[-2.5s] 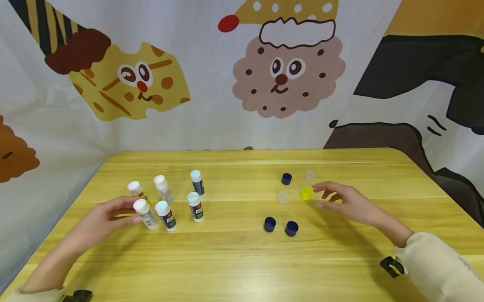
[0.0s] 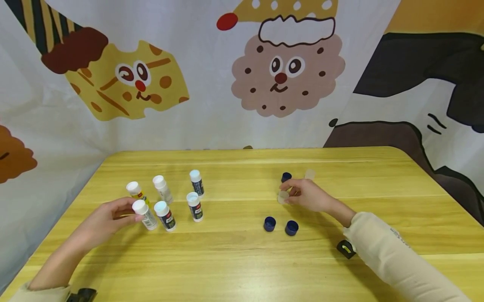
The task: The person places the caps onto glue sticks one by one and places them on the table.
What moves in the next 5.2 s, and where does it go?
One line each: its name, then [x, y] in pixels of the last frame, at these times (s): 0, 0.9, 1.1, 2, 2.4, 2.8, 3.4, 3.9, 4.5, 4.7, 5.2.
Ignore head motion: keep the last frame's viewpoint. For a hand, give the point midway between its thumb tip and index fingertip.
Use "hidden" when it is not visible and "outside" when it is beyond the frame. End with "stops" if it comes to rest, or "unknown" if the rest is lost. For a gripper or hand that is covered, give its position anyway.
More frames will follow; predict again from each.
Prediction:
white glue stick: [144, 215] [123, 213] [124, 214] [187, 183] [208, 180] [220, 179] [236, 180] [244, 186] [246, 191] [249, 191] [253, 193]
clear plastic cap: [283, 197] [296, 187] [296, 186] [294, 186] [294, 187] [294, 185] [292, 183] [288, 184] [282, 188] [278, 190] [273, 193]
left hand: [144, 209] [125, 208] [127, 205] [194, 181] [214, 179] [227, 179] [245, 181] [253, 186] [256, 191] [257, 193] [261, 195]
right hand: [284, 196] [298, 185] [299, 185] [296, 186] [294, 186] [294, 184] [292, 182] [288, 184] [279, 189] [274, 192] [269, 196]

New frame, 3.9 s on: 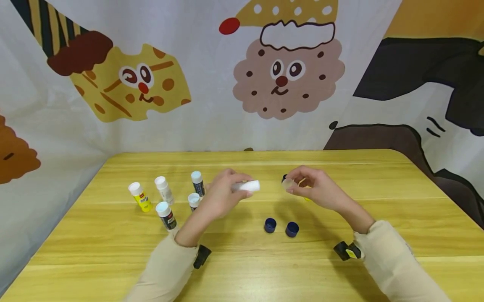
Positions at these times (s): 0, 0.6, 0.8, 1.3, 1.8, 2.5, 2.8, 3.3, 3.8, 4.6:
white glue stick: [245, 187] [248, 192] [250, 192] [254, 194] [256, 195] stops
clear plastic cap: [289, 185] [282, 189] [279, 192] [274, 194] [274, 195] [272, 195] stops
left hand: [254, 187] [257, 192] [258, 194] [262, 195] [264, 197] [265, 198] stops
right hand: [288, 185] [280, 190] [275, 193] [270, 197] [270, 197] stops

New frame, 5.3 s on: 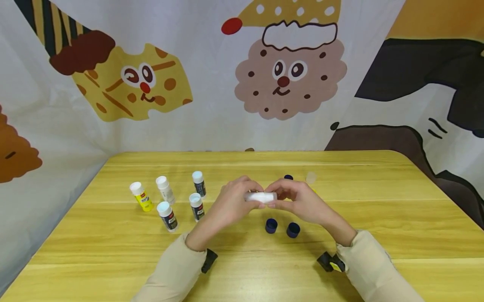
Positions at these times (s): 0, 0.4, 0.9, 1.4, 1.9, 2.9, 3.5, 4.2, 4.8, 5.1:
white glue stick: [259, 197] [258, 196] [259, 196] [264, 196] [270, 194] [275, 179] [278, 168] [280, 164] stops
clear plastic cap: [271, 197] [270, 196] [270, 195] [275, 193] [283, 188] [286, 172] [288, 161] [285, 155] stops
left hand: [265, 201] [264, 200] [265, 198] [264, 197] [255, 189] [218, 174] [199, 172] [181, 173] [172, 173] [166, 176]
right hand: [268, 201] [269, 200] [270, 199] [273, 197] [281, 191] [284, 175] [287, 164] [283, 157] stops

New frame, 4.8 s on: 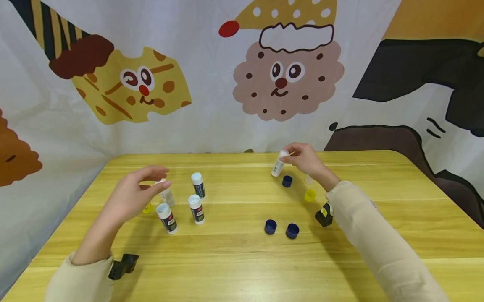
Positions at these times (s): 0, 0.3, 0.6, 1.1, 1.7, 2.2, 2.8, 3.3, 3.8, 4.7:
right hand: [282, 156] [281, 154] [281, 154] [282, 153] [287, 153] [294, 161] [304, 174] [309, 180] [313, 185] [313, 190]

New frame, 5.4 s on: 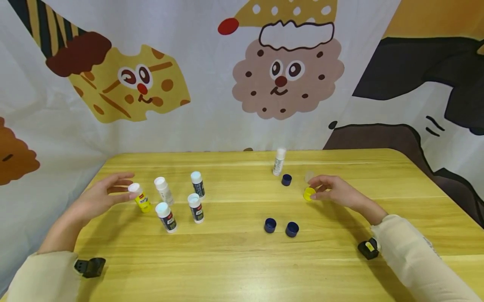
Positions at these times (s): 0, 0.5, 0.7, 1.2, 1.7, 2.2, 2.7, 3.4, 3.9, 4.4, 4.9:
left hand: [136, 184] [138, 190] [138, 193] [140, 195] [139, 195] [138, 196] [136, 193] [140, 191] [145, 191] [149, 191] [154, 188]

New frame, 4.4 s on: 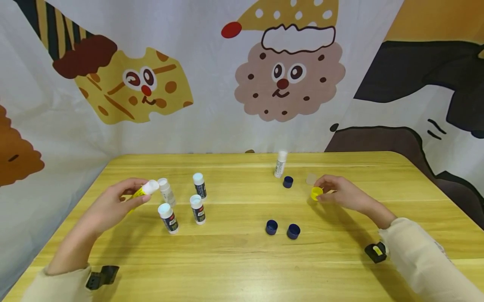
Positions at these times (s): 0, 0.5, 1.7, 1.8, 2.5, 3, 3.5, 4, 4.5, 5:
yellow glue stick: [143, 195] [147, 190] [173, 183] [176, 183] [206, 184] [226, 190] [238, 195] [247, 197] stops
yellow cap: [316, 194] [315, 190] [308, 186] [307, 186] [295, 188] [288, 190] [281, 193] [273, 194] [270, 195] [267, 195]
left hand: [152, 191] [157, 188] [183, 182] [186, 181] [214, 184] [235, 191] [247, 196] [256, 199] stops
right hand: [317, 194] [316, 190] [307, 188] [306, 188] [293, 190] [285, 192] [279, 196] [271, 198] [266, 199] [264, 199]

